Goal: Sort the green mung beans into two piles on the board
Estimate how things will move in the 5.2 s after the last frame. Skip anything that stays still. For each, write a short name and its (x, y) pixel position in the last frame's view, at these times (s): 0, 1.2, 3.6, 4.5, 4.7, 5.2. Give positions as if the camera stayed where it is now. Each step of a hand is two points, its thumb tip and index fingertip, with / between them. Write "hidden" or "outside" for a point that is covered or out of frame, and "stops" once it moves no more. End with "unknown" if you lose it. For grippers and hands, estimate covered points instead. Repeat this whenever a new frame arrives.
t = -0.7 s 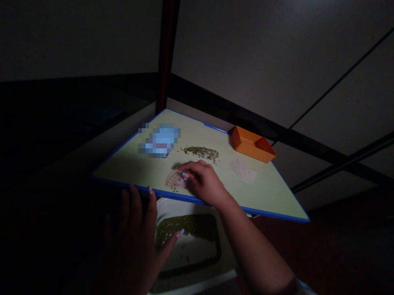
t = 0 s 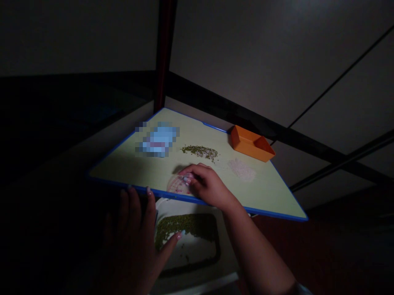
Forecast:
clear pink plastic protractor: (180, 185) (225, 163) (239, 228) (228, 184) (225, 185) (226, 178)
left hand: (171, 225)/(151, 192) (189, 230)/(181, 195) unknown
right hand: (190, 179)/(179, 176) (232, 160)/(231, 162) (249, 226)/(246, 233) (234, 180)/(235, 185) (231, 181)/(230, 185) (234, 174)/(231, 177)

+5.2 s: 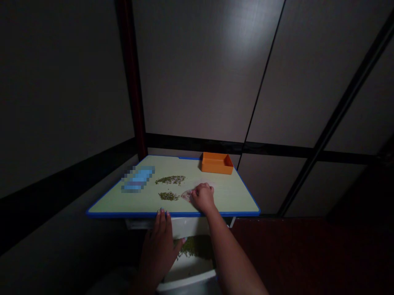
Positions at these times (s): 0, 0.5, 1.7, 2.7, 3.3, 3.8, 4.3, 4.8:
clear pink plastic protractor: (189, 196) (189, 193) (195, 192) (189, 195) (196, 191) (196, 187) (187, 189) (183, 189)
left hand: (178, 237)/(168, 215) (179, 235)/(168, 215) (177, 236)/(165, 215) (177, 236)/(164, 215) (177, 237)/(163, 217) (177, 237)/(166, 216) (170, 238)/(158, 218) (170, 237)/(158, 217)
right hand: (194, 191)/(194, 194) (194, 190)/(195, 193) (202, 189)/(201, 190) (195, 190)/(195, 193) (202, 187)/(203, 189) (203, 185)/(204, 187) (192, 186)/(193, 188) (189, 186)/(191, 188)

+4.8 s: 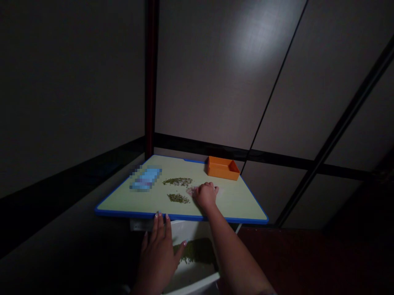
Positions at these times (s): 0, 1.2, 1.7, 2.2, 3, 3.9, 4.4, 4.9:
clear pink plastic protractor: (191, 192) (185, 194) (190, 199) (191, 200) (190, 197) (200, 196) (201, 203) (205, 200)
left hand: (180, 240)/(167, 218) (182, 243)/(169, 221) (183, 244)/(171, 220) (188, 243)/(175, 220) (188, 246)/(180, 219) (185, 244)/(178, 217) (190, 241)/(179, 215) (189, 240)/(179, 215)
right hand: (198, 188)/(199, 191) (189, 189)/(190, 192) (194, 193)/(195, 196) (195, 195)/(197, 198) (193, 192)/(193, 195) (207, 192)/(208, 195) (205, 198)/(206, 201) (210, 195)/(210, 198)

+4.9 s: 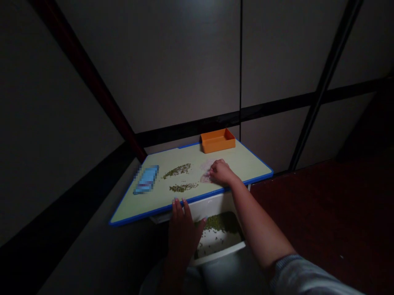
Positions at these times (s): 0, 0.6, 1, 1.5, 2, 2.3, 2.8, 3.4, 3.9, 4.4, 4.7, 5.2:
clear pink plastic protractor: (206, 178) (205, 177) (199, 172) (203, 178) (203, 181) (203, 175) (201, 170) (204, 169) (201, 170) (197, 175) (196, 179) (202, 178)
right hand: (209, 172)/(211, 175) (208, 172)/(209, 173) (201, 168)/(203, 168) (206, 173)/(207, 175) (205, 174)/(207, 176) (207, 169)/(208, 171) (203, 166)/(206, 166) (206, 166)/(210, 165) (203, 165)/(206, 166) (199, 170)/(200, 171) (200, 173)/(200, 175) (205, 170)/(205, 173)

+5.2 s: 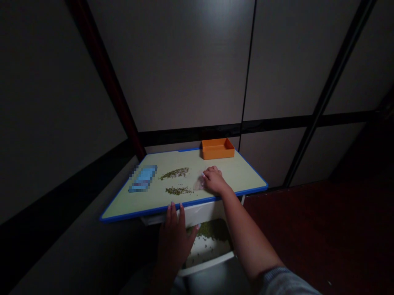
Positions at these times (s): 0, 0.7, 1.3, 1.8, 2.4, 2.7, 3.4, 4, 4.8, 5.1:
clear pink plastic protractor: (199, 184) (199, 190) (198, 184) (197, 185) (196, 189) (197, 193) (201, 190) (195, 189) (202, 180) (201, 185)
right hand: (203, 176)/(203, 179) (200, 184)/(200, 187) (201, 177)/(201, 181) (200, 178)/(200, 182) (198, 181)/(197, 184) (197, 185)/(197, 188) (202, 183)/(204, 187) (198, 181)/(199, 185) (205, 175)/(205, 177) (203, 178)/(204, 181)

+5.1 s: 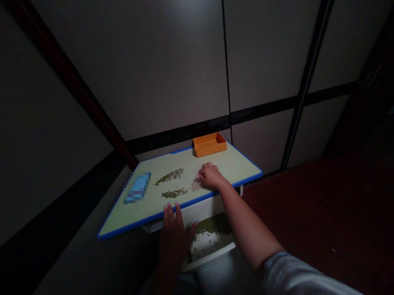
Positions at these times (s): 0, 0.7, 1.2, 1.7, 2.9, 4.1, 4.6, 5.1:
clear pink plastic protractor: (197, 184) (199, 191) (193, 185) (197, 177) (193, 191) (197, 177) (200, 175) (197, 174)
right hand: (198, 177)/(199, 179) (198, 182)/(201, 186) (195, 178)/(198, 180) (201, 171)/(203, 173) (193, 183)/(196, 187) (202, 171)/(203, 174) (203, 170)/(206, 172) (200, 169)/(203, 171)

